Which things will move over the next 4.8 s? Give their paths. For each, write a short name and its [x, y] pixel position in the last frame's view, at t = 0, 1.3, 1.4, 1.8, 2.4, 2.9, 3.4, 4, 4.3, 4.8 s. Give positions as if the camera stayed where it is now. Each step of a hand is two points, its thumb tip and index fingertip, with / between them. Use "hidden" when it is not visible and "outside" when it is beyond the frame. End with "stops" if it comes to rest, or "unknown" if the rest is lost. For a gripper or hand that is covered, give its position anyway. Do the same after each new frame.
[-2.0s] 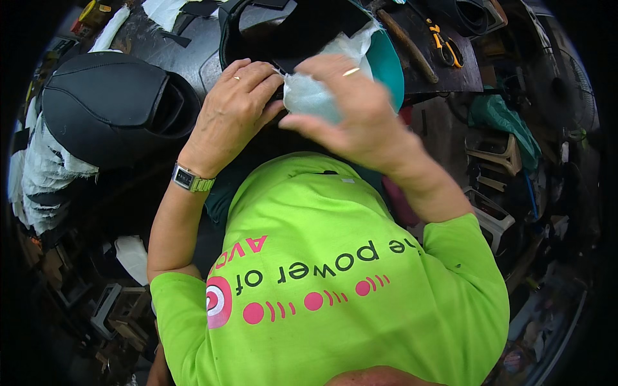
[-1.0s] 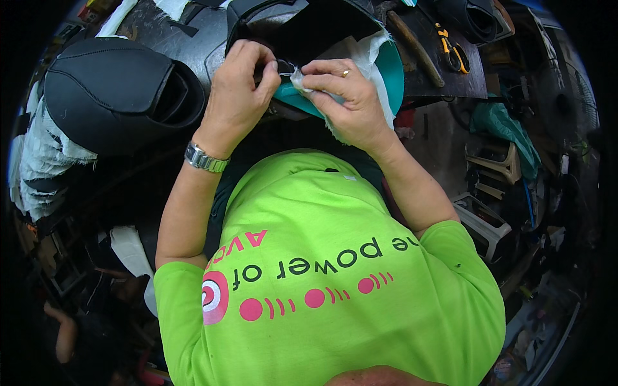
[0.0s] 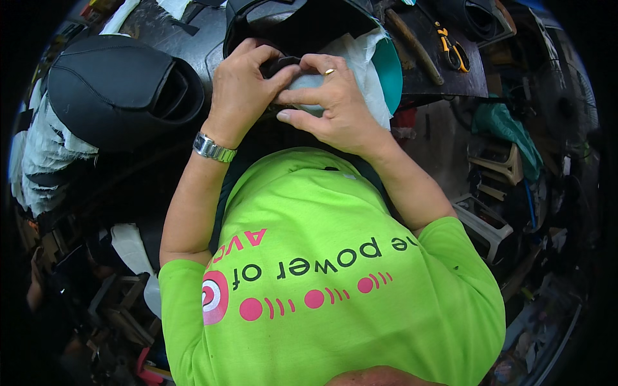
black and teal shoe upper with white lining: [314, 50] [312, 50] [311, 51] [309, 54] [302, 59] [299, 61] [304, 64] [300, 70] [302, 72] [316, 68]
left hand: [291, 70]/[278, 55] [282, 60]/[274, 53] [280, 58]/[273, 52] [273, 81]/[275, 70] [260, 83]/[262, 69] [257, 94]/[255, 84] [292, 131]/[287, 83] [290, 133]/[292, 88] [290, 134]/[292, 89] [289, 137]/[300, 95]
right hand: [292, 107]/[286, 95] [303, 76]/[296, 65] [304, 77]/[294, 66] [298, 85]/[291, 64] [294, 75]/[287, 65] [293, 84]/[285, 76] [301, 69]/[280, 56] [290, 72]/[279, 72] [283, 76]/[264, 68] [295, 88]/[290, 52]

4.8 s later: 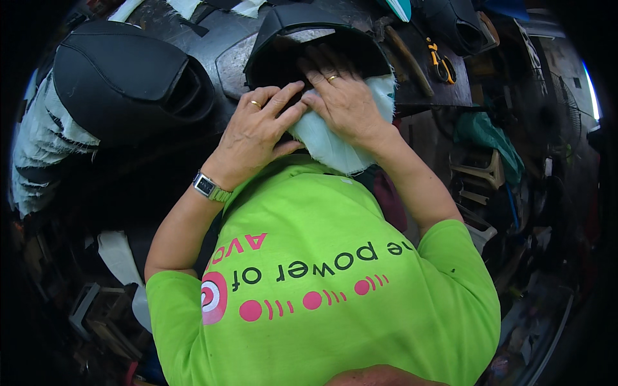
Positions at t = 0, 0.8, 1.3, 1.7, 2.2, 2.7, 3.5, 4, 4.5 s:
black and teal shoe upper with white lining: [321, 77] [333, 75] [334, 74] [327, 81] [323, 84] [301, 87] [286, 89] [287, 92] [295, 89]
wooden-handled hammer: [408, 56] [402, 49] [463, 64] [400, 81] [344, 71] [346, 50] [336, 92] [336, 54] [385, 86]
left hand: [290, 143]/[304, 103] [292, 6]/outside [255, 41]/outside [252, 48]/[295, 4] [291, 31]/[303, 3] [273, 14]/[281, 6] [290, 9]/[281, 9] [290, 9]/[280, 12] outside
right hand: [300, 95]/[298, 61] [404, 57]/[411, 38] [441, 89]/[467, 53] [376, 114]/[391, 70] [347, 103]/[336, 70] [334, 80]/[324, 38] [351, 113]/[339, 80] [332, 79]/[328, 38] [386, 109]/[395, 68]

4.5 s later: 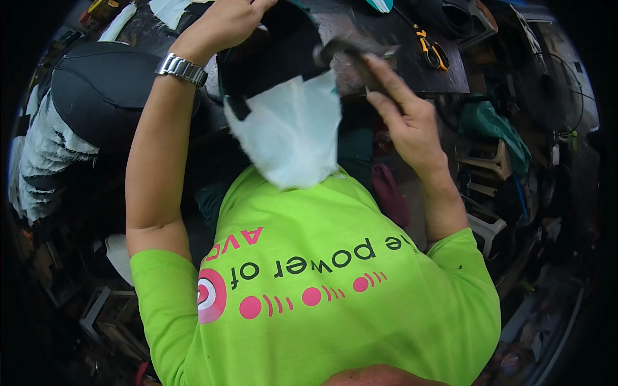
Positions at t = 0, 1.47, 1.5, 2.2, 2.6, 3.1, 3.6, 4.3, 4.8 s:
black and teal shoe upper with white lining: [280, 87] [307, 69] [312, 68] [327, 25] [318, 57] [276, 88] [305, 52] [289, 47] [132, 90]
wooden-handled hammer: [369, 75] [338, 42] [341, 42] [452, 46] [377, 59] [372, 70] [402, 50] stops
left hand: outside [270, 24]/[274, 7] [270, 24]/[273, 7] outside [263, 12]/outside [271, 5]/outside [342, 128]/[361, 121] [242, 57]/[240, 48] [83, 80]/[58, 57]
right hand: [370, 99]/[374, 56] [332, 71]/[323, 37] [335, 67]/[327, 34] [412, 82]/[449, 43] [372, 89]/[379, 44] [371, 89]/[371, 59] [394, 56]/[402, 36] [371, 86]/[369, 62] [253, 44]/[238, 28]

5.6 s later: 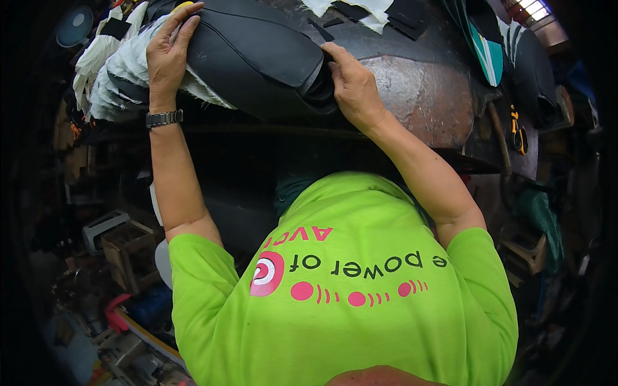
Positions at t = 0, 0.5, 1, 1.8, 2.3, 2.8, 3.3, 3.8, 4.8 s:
black and teal shoe upper with white lining: [261, 58] [308, 59] [542, 94] [535, 115] stops
teal and black shoe upper with white stripes: [479, 39] [479, 39] [479, 39] [487, 31] [488, 21] [443, 68] [458, 82] [425, 115] [431, 110]
left hand: [191, 24]/[193, 8] [193, 25]/[190, 2] [209, 32]/[212, 13] [398, 138]/[409, 130] [397, 152]/[408, 143] [374, 80]/[356, 45] [400, 128]/[394, 75] [383, 123]/[400, 95] [418, 167]/[421, 162]
right hand: [334, 65]/[326, 47] [390, 55]/[382, 37] [563, 141]/[567, 132] [478, 79]/[494, 61] [505, 54]/[505, 46] [491, 118]/[490, 106] [443, 128]/[439, 110] [472, 129]/[472, 115] [448, 86]/[450, 58]

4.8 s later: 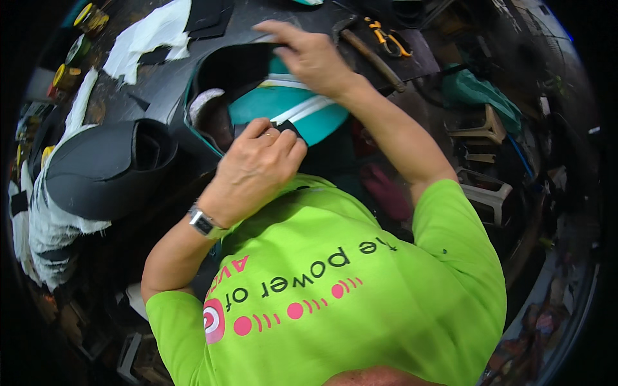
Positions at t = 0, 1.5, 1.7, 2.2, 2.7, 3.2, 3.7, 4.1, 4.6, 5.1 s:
yellow and black scissors: [381, 34] [406, 54] [387, 87] [350, 116] [338, 117] [332, 118] [330, 120] [329, 119] [351, 77] [308, 62]
teal and black shoe upper with white stripes: [261, 96] [241, 86] [243, 88] [244, 89] [246, 90] [247, 91] [249, 91] [244, 88] [253, 71] [234, 113]
left hand: [290, 155]/[289, 149] [271, 92]/[276, 85] [275, 90]/[274, 85] [281, 88]/[274, 84] [288, 84]/[280, 82] [288, 83]/[280, 81] [288, 83]/[281, 79] [325, 76]/[319, 67] [268, 139]/[283, 114] [255, 146]/[261, 127]
right hand: [276, 53]/[260, 26] [420, 68]/[415, 49] [412, 117]/[402, 88] [372, 138]/[364, 108] [352, 151]/[352, 108] [343, 150]/[342, 111] [342, 143]/[339, 117] [339, 142]/[338, 118] [347, 114]/[348, 77] [302, 91]/[307, 58]

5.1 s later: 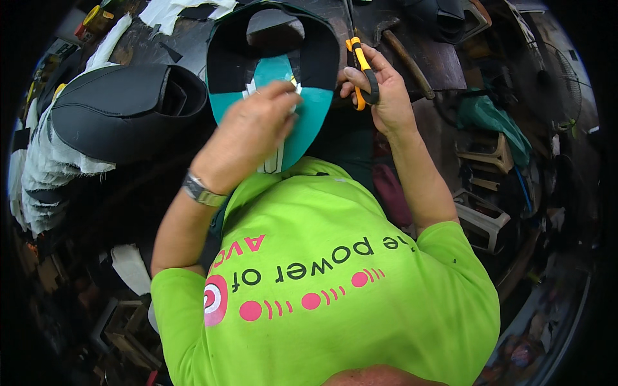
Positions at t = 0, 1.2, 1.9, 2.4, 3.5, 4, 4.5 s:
yellow and black scissors: [355, 48] [369, 76] [350, 142] [346, 139] [353, 110] stops
teal and black shoe upper with white stripes: [273, 79] [299, 66] [301, 49] [299, 56] stops
left hand: [285, 118]/[294, 101] [253, 99]/[266, 90] [276, 94]/[278, 85] [282, 96]/[279, 67] [267, 99]/[273, 84] stops
right hand: [343, 75]/[350, 46] [365, 116]/[363, 73] [363, 153]/[340, 143] [360, 151]/[344, 143] [371, 115]/[352, 117] [367, 120]/[350, 117] [362, 126]/[350, 120]

